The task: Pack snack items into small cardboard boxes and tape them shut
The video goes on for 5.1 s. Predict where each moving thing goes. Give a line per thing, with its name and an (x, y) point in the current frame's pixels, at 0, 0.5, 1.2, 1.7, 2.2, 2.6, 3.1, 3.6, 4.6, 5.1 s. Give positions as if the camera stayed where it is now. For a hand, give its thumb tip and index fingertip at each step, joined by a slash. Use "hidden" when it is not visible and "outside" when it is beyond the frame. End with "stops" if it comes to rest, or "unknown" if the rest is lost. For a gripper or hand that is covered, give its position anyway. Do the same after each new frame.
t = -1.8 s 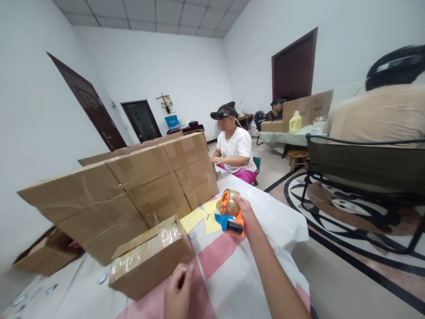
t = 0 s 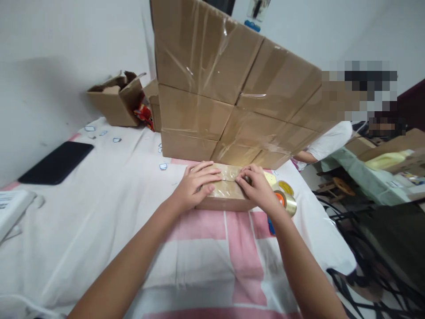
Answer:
small taped cardboard box: (222, 188) (224, 191) (241, 190) (244, 190) (238, 193) (234, 195) (228, 194) (217, 190) (222, 191) (221, 201)
small white and blue label sticker: hidden hidden (152, 156) (157, 162) (192, 181) (259, 192) (274, 208) (253, 221) (250, 222) (237, 228)
left hand: (215, 186)/(222, 180) (212, 185)/(221, 182) (211, 187)/(210, 167) (225, 202)/(218, 171) unknown
right hand: (236, 177)/(237, 182) (238, 192)/(234, 179) (156, 164)/(151, 163) (159, 164)/(155, 165) (191, 176)/(199, 173) (260, 190)/(263, 190) (277, 211)/(278, 208) (256, 222)/(253, 220) (252, 220)/(256, 214) (240, 225)/(241, 215)

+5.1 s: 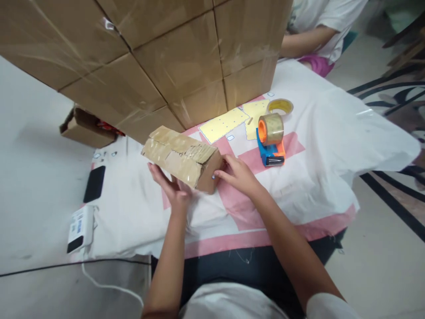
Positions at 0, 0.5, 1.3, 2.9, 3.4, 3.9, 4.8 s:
left hand: (192, 191)/(157, 163) (212, 179)/(171, 176) (211, 175)/(176, 175) (209, 177)/(171, 172) (210, 175)/(168, 172) (209, 175)/(169, 171) (209, 176)/(174, 166)

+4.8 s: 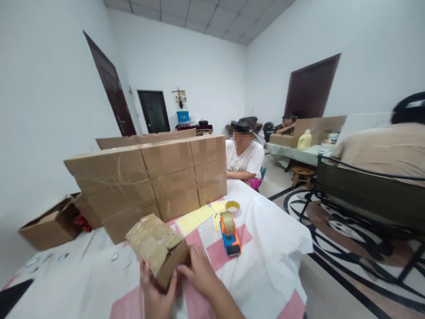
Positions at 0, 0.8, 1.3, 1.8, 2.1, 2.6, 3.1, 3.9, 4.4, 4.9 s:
small taped cardboard box: (158, 249) (160, 241) (159, 244) (159, 249) (197, 217) (264, 209) (250, 202) (239, 177) stops
small white and blue label sticker: hidden hidden hidden hidden (212, 247) hidden hidden (244, 179) hidden hidden
right hand: (179, 271)/(182, 253) (180, 272)/(183, 253) (178, 271)/(183, 254) (179, 271)/(184, 254) (220, 245)/(225, 225) (282, 226)/(283, 221) (279, 219)/(289, 213) (284, 225)/(282, 230) (213, 222)/(215, 219) (83, 244)/(68, 247)

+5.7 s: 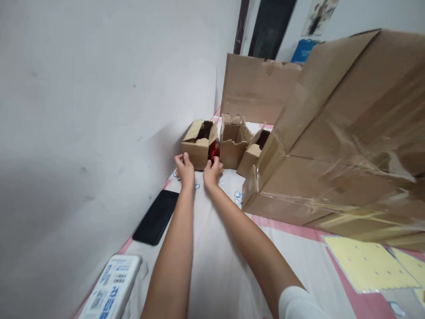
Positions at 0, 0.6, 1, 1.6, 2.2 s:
small cardboard box with torn flaps: (199, 145) (211, 121) hidden (399, 301) outside
red snack packet: (214, 152) (227, 155) (275, 254) outside outside
left hand: (186, 155)/(186, 156) (169, 140)/(171, 138) unknown
right hand: (211, 162)/(211, 159) (221, 168)/(220, 157) unknown

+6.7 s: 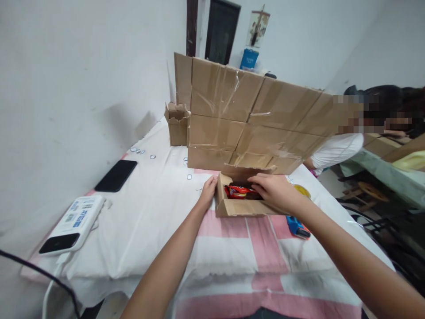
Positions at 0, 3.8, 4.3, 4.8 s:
small cardboard box with torn flaps: (247, 193) (242, 203) (251, 203) (258, 201)
red snack packet: (240, 191) (249, 196) stops
left hand: (218, 177)/(221, 182) (227, 186)/(221, 182) (229, 184)/(226, 183) (221, 179)/(222, 184)

